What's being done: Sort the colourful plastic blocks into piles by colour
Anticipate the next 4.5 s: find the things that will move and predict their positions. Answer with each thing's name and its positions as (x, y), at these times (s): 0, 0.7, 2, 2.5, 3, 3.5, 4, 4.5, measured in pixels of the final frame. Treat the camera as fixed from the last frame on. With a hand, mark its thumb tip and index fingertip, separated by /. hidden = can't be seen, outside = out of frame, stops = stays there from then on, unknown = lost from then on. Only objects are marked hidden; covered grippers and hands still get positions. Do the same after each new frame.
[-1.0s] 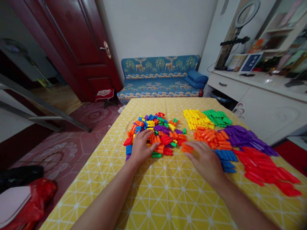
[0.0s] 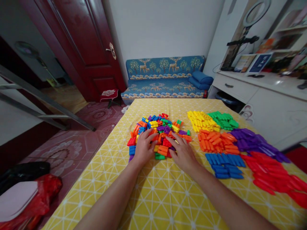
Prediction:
red plastic block: (167, 142) (229, 138) hidden hidden hidden hidden hidden hidden
orange plastic block: hidden (177, 139) (178, 142) (177, 139) (172, 142) (222, 127) (227, 133) hidden
left hand: (156, 140)/(158, 134) (156, 142)/(158, 135) (159, 142)/(159, 136) (164, 150)/(164, 142) (164, 149)/(164, 142) (162, 147)/(164, 141) (162, 146)/(164, 141) (154, 144)/(159, 134)
right hand: (172, 149)/(166, 137) (224, 139)/(225, 136) (172, 146)/(172, 136) (175, 143)/(173, 139) (172, 147)/(168, 145) (220, 129)/(227, 120) (226, 132)/(232, 132) (202, 134)/(202, 127)

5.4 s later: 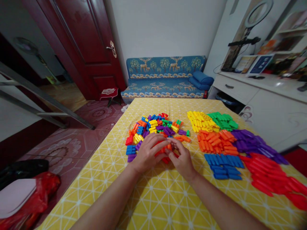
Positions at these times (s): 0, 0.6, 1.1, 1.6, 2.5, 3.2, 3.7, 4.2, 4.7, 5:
orange plastic block: (169, 147) (169, 145) (169, 151) (231, 137) (230, 142) (230, 142) (230, 142) (230, 142) hidden hidden
pile of blue blocks: (224, 165) (224, 165) (224, 165) (224, 165) (224, 165) (219, 165) (225, 176) (224, 177) (229, 181) (229, 181)
left hand: (167, 154)/(170, 142) (151, 137)/(151, 131) (152, 141)/(154, 134) (151, 141)/(154, 134) (151, 140)/(154, 134) (152, 141)/(154, 134) (151, 140)/(154, 134) (152, 140)/(154, 135) (151, 141)/(154, 133) (154, 142)/(154, 133)
right hand: (167, 150)/(167, 140) (171, 146)/(171, 140) (166, 152)/(164, 144) (229, 136)/(231, 133) (233, 139)/(235, 137) (212, 166)/(208, 155) (217, 179)/(212, 165) (215, 177)/(214, 162) (182, 163)/(175, 151) (172, 144)/(169, 135)

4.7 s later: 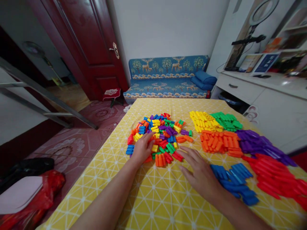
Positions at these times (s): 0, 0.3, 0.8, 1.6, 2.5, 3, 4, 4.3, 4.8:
blue plastic block: hidden hidden (170, 144) (171, 146) (172, 140) (168, 146) (175, 139) (176, 142) (228, 160)
blue three-tube block: (130, 150) (130, 150) (130, 150) (134, 149) (146, 136) (155, 139) (151, 142) (154, 144) (155, 141)
left hand: (154, 140)/(156, 133) (156, 142)/(156, 132) (158, 142)/(158, 137) (137, 153)/(139, 144) (150, 138)/(145, 130) (161, 142)/(154, 136) (155, 145)/(152, 142) (153, 144)/(152, 142) (158, 143)/(159, 140)
right hand: (185, 163)/(177, 150) (175, 144)/(171, 135) (169, 147)/(168, 139) (168, 147)/(169, 142) (169, 144)/(173, 136) (163, 151)/(167, 143) (170, 141)/(171, 136) (174, 144)/(176, 138) (229, 157)/(229, 154)

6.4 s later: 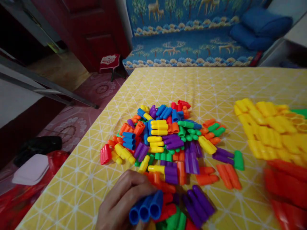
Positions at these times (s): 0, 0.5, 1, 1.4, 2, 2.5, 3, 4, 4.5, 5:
blue three-tube block: (146, 209) (149, 202) (152, 196) (143, 208) (143, 208) hidden hidden hidden hidden hidden
pile of mixed-colour blocks: (166, 153) (166, 153) (166, 153) (166, 153) (164, 153) (157, 158) (154, 157) (151, 176) stops
purple plastic block: hidden hidden hidden hidden hidden hidden (176, 178) (195, 193) (172, 190) hidden

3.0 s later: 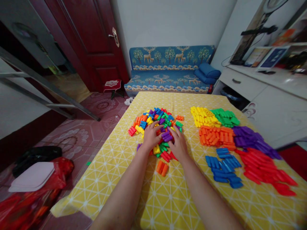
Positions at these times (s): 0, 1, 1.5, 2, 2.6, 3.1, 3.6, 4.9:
purple plastic block: (167, 136) (172, 132) (165, 136) (219, 119) (248, 131) hidden hidden hidden
purple plastic block: hidden hidden hidden (170, 131) (170, 131) (170, 131) (171, 134) (244, 130)
left hand: (163, 133)/(164, 127) (164, 131)/(167, 128) (167, 135)/(166, 128) (163, 130)/(165, 126) (163, 130)/(166, 129) stops
right hand: (169, 139)/(168, 128) (171, 136)/(171, 133) (165, 140)/(167, 130) (212, 124)/(219, 115) (250, 127)/(247, 127) (194, 127)/(190, 121) (168, 136)/(169, 130) (239, 129)/(241, 126)

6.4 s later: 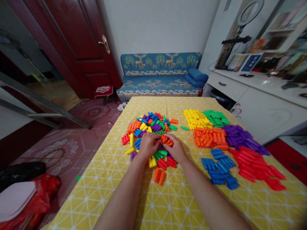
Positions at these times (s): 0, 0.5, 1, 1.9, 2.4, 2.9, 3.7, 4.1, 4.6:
orange plastic block: (166, 141) (166, 143) (166, 144) (171, 138) (170, 143) (209, 130) hidden hidden hidden
left hand: (160, 140)/(163, 137) (162, 140)/(163, 139) (160, 141)/(164, 137) (165, 147)/(166, 136) stops
right hand: (166, 144)/(162, 135) (164, 143)/(162, 136) (162, 147)/(162, 134) (169, 140)/(168, 132) (171, 144)/(167, 142) (207, 130)/(210, 127) (172, 146)/(169, 139) (171, 144)/(170, 143) (175, 142)/(174, 139)

